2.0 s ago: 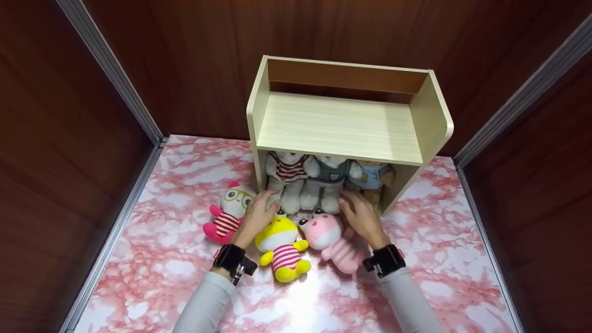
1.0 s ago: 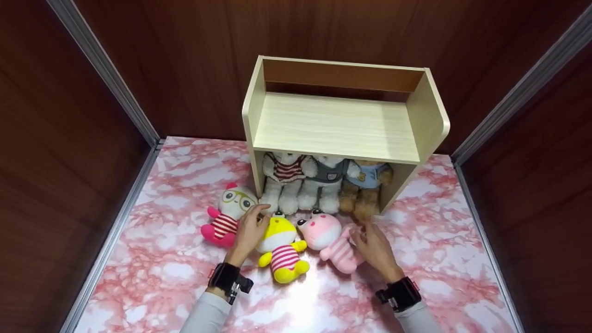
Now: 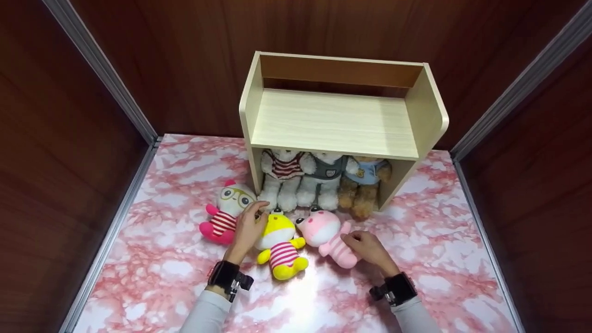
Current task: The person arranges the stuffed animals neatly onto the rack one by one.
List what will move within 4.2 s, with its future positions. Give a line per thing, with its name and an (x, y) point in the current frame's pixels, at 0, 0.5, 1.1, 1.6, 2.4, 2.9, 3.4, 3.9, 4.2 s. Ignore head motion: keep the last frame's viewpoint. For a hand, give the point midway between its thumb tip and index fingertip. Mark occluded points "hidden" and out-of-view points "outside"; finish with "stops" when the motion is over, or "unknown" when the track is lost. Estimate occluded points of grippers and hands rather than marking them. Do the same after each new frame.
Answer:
pink frog plush: (328, 237) (331, 226) (326, 210) (325, 207) (331, 203) (368, 170) (400, 98) (393, 81) (390, 79)
left hand: (273, 205) (286, 201) (312, 194) (314, 191) (320, 189) (297, 188) (292, 192) (290, 195) (290, 198)
right hand: (349, 237) (351, 224) (346, 213) (347, 210) (346, 203) (386, 168) (415, 99) (406, 78) (402, 76)

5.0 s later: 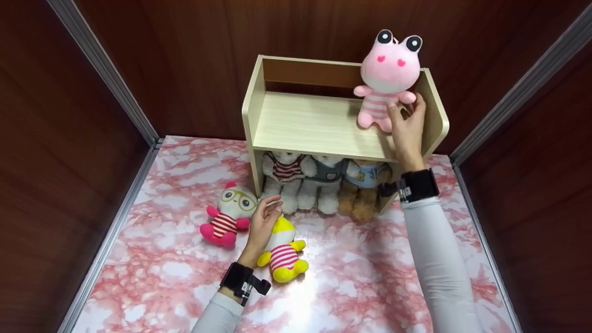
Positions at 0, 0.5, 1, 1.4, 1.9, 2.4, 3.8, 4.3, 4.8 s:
yellow frog plush: (282, 249) (282, 249) (282, 249) (282, 249) (281, 247) (281, 247) (309, 220) (313, 216) (316, 212)
left hand: (284, 199) (278, 197) (274, 200) (276, 212) (283, 221) (283, 223) (313, 201) (312, 198) (307, 198)
right hand: (405, 93) (413, 112) (407, 133) (404, 159) (391, 182) (372, 196) (317, 225) (323, 225) (328, 220)

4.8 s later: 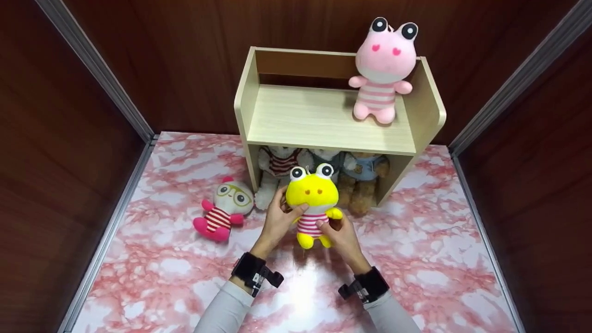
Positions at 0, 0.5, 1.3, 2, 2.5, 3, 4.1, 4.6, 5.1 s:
yellow frog plush: (313, 206) (314, 197) (338, 149) (338, 93) (325, 80) (330, 76) stops
left hand: (304, 191) (304, 183) (285, 199) (281, 201) (280, 202) (281, 202) (264, 193) (247, 188) (232, 184)
right hand: (325, 214) (326, 208) (344, 168) (345, 115) (337, 100) (341, 98) (360, 116) (377, 149) (363, 182)

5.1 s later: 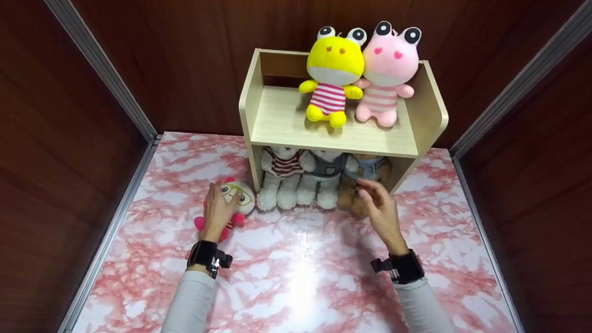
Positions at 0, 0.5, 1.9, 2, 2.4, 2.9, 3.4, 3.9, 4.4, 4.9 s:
panda plush with yellow glasses: (228, 206) (229, 207) (249, 196) (254, 196) (276, 195) (292, 193) (306, 191) (306, 186) (297, 144) (286, 90)
left hand: (235, 185) (233, 191) (248, 187) (253, 187) (275, 190) (292, 190) (294, 192) (295, 196) (282, 157) (282, 111)
right hand: (365, 184) (361, 194) (345, 194) (343, 194) (325, 192) (318, 187) (335, 176) (337, 167) (355, 169) (357, 174)

